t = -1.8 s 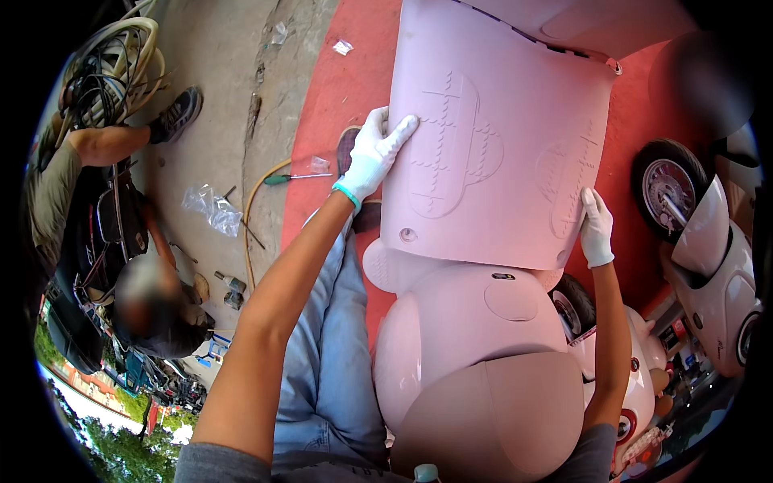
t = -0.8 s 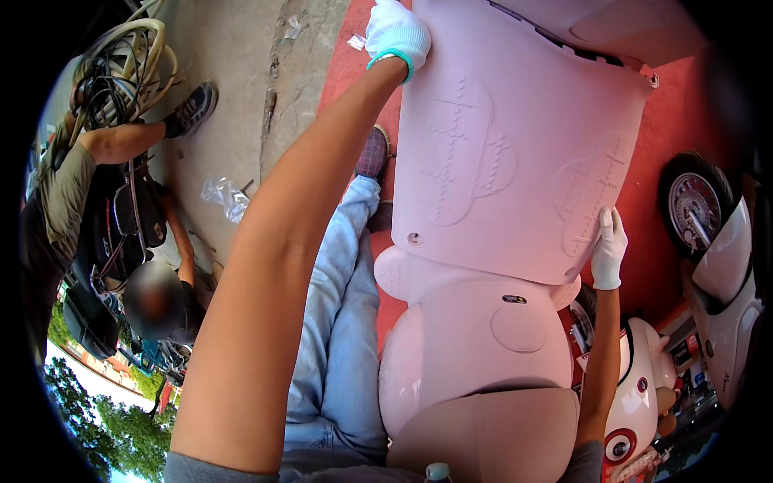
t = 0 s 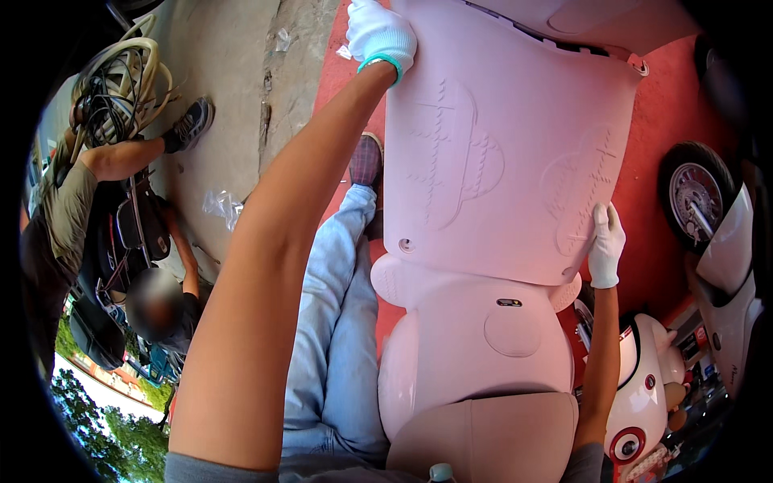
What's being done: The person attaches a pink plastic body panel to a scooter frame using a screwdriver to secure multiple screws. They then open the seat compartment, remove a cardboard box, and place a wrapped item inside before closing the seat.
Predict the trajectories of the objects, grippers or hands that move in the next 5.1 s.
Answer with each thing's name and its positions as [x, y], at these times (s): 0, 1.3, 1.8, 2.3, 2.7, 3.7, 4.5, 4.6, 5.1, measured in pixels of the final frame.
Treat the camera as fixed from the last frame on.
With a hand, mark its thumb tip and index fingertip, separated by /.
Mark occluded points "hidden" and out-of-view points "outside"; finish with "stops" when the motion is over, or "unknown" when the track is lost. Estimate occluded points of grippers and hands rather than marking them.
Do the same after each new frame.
pink plastic floor panel: [505, 157] [501, 157] [504, 157] [507, 146] [508, 143] [504, 145] [523, 158] [524, 162] [517, 140]
left hand: [367, 7]/[358, 1] [374, 194]/[372, 181] [404, 197]/[402, 198] [410, 185]/[402, 175] [412, 183]/[404, 171] [409, 188]/[399, 197] [413, 135]/[403, 129] [413, 126]/[405, 122] [382, 145]/[381, 133]
right hand: [602, 204]/[594, 199] [601, 212]/[588, 208] [616, 199]/[594, 205] [619, 182]/[602, 190] [618, 178]/[597, 184] [594, 223]/[588, 223] [603, 240]/[602, 239] [609, 263]/[601, 258] outside/[569, 480]

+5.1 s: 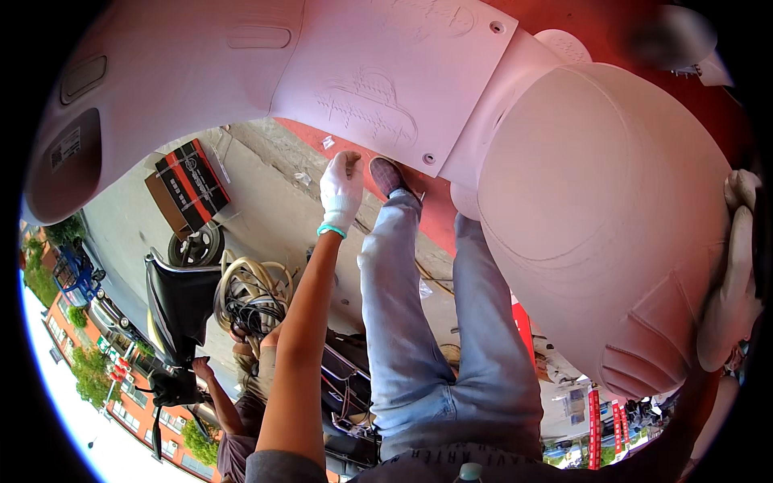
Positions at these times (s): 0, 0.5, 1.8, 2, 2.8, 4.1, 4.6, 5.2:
pink plastic floor panel: [393, 70] [393, 70] [394, 65] [400, 67] [404, 81] [404, 93] [400, 79] [396, 73]
left hand: [358, 161]/[355, 159] [287, 100]/[293, 88] outside outside [507, 55]/[519, 53] unknown
right hand: [740, 207]/[740, 166] [670, 215]/[688, 190] [366, 10]/[350, 29] [351, 9]/[333, 26] [462, 110]/[486, 124] [467, 111]/[474, 134] [436, 124]/[425, 145] [501, 6]/[494, 35]

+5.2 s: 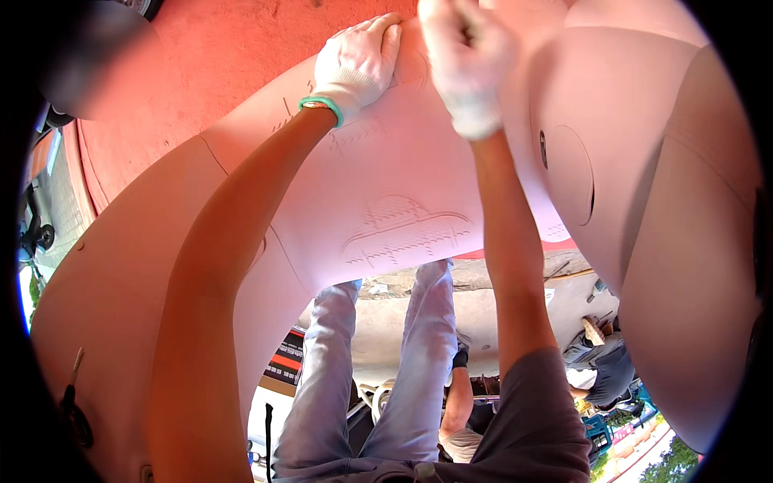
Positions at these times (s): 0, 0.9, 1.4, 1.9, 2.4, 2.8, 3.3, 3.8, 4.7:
pink plastic floor panel: [380, 169] [388, 174] [418, 201] [423, 217] [406, 186] [307, 120] [346, 142] [339, 161] [396, 167]
left hand: [394, 38]/[389, 26] [392, 27]/[375, 34] [360, 35]/[351, 19] outside outside outside outside outside [420, 2]/[405, 11]
right hand: [429, 18]/[459, 64] [446, 141]/[468, 177] [482, 245]/[495, 236] [435, 254]/[454, 246] [462, 243]/[458, 236] [499, 334]/[495, 317] [502, 261]/[493, 264] [450, 346]/[444, 329] [384, 95]/[379, 73]

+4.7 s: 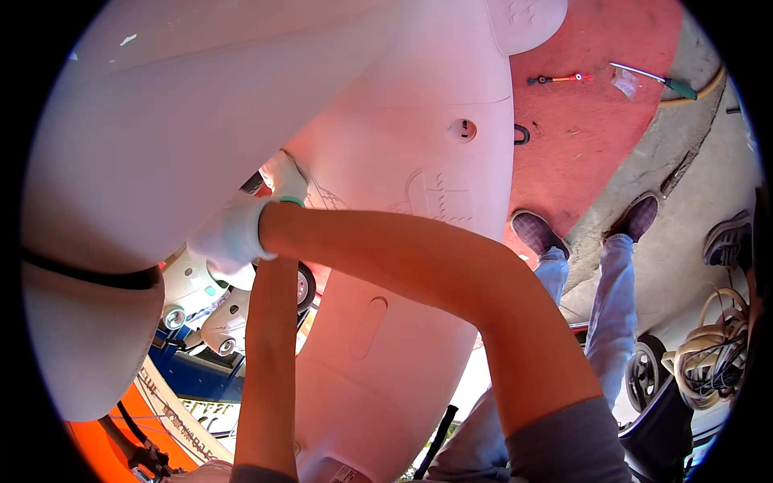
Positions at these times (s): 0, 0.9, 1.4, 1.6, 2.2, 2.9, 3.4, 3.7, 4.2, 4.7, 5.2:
pink plastic floor panel: [405, 175] [389, 185] [364, 189] [356, 189] [400, 192] [413, 216] stops
green-handled screwdriver: [664, 81] [664, 81] [664, 81] [664, 81] [664, 81] [664, 81] [658, 80] [658, 84] [717, 304] [688, 314] [700, 308]
left hand: [267, 132]/[286, 128] [263, 149]/[282, 140] [264, 149]/[281, 143] [260, 156]/[276, 151] [261, 156]/[281, 150] [269, 144]/[272, 154] [257, 159]/[257, 166] [260, 148]/[257, 153] [288, 113]/[276, 112] [624, 232]/[620, 224] [626, 218]/[623, 214]
right hand: [231, 257]/[235, 243] [676, 126]/[665, 122] [556, 144]/[540, 123] [546, 191]/[539, 167] [457, 247]/[494, 225] [648, 106]/[650, 98] [665, 90]/[663, 77] [663, 98]/[666, 86] [700, 290]/[694, 289] [673, 306]/[667, 307] [685, 311]/[679, 307]

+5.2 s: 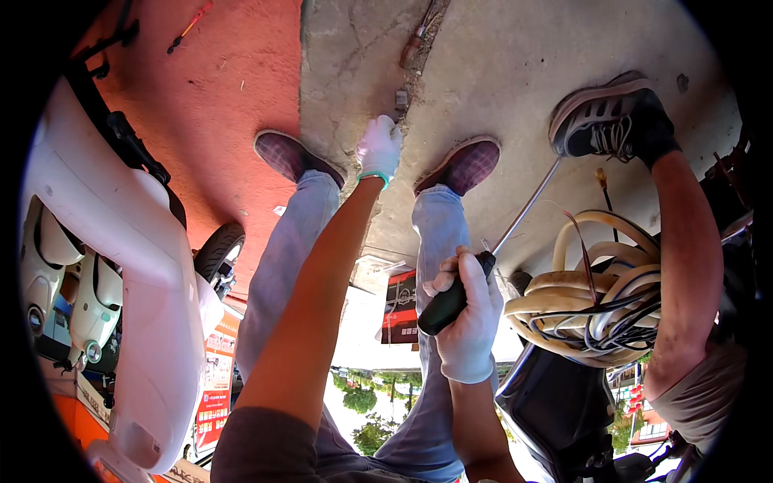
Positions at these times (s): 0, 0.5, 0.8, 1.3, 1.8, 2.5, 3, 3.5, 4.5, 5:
green-handled screwdriver: [492, 255] [491, 252] [490, 248] [482, 241] [452, 236] outside hidden hidden hidden hidden
small dark screws: hidden hidden hidden hidden hidden [330, 389] outside hidden hidden hidden
left hand: [397, 128]/[390, 125] [395, 133]/[388, 128] [396, 111]/[385, 110] [399, 114]/[390, 113] [404, 119]/[401, 116] [365, 408]/[367, 399] outside unknown
right hand: [470, 258]/[458, 250] [470, 253]/[454, 247] [470, 252]/[455, 244] [463, 247]/[449, 239] [442, 239]/[432, 233] [375, 446]/[385, 420] unknown

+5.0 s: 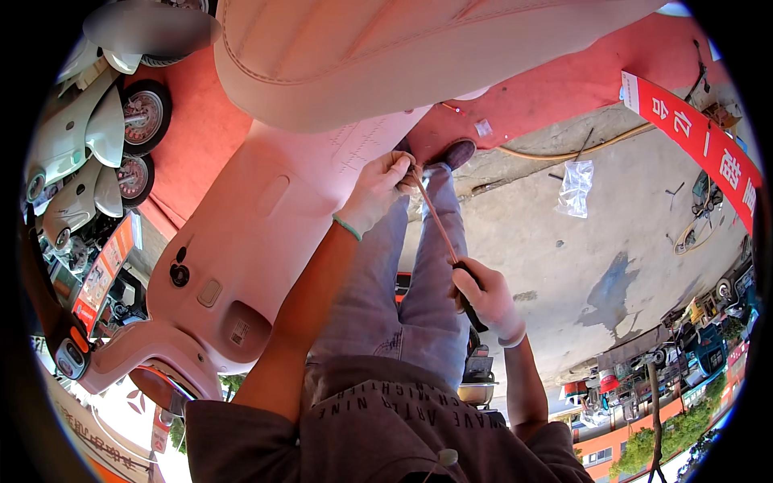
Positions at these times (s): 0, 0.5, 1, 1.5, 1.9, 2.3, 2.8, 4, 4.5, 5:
green-handled screwdriver: [457, 262] [411, 191] [415, 163] [412, 153] [401, 154] [400, 151] [406, 147] [396, 154] [404, 145] [410, 151]
small dark screws: [413, 168] [409, 125] hidden hidden hidden hidden hidden hidden hidden hidden
left hand: [405, 157]/[414, 162] [401, 114]/[409, 117] [405, 113]/[411, 112] [402, 110]/[410, 110] [405, 133]/[415, 138] [401, 133]/[416, 142] [404, 144]/[418, 138] [397, 144]/[410, 153] [398, 133]/[417, 141] [406, 137]/[416, 147]
right hand: [458, 270]/[449, 266] [411, 185]/[400, 195] [418, 154]/[406, 168] [415, 137]/[401, 149] [407, 141]/[401, 144] [398, 172]/[414, 167] [402, 168]/[417, 152] [392, 170]/[406, 158] [399, 151]/[412, 155] [409, 166]/[426, 160]

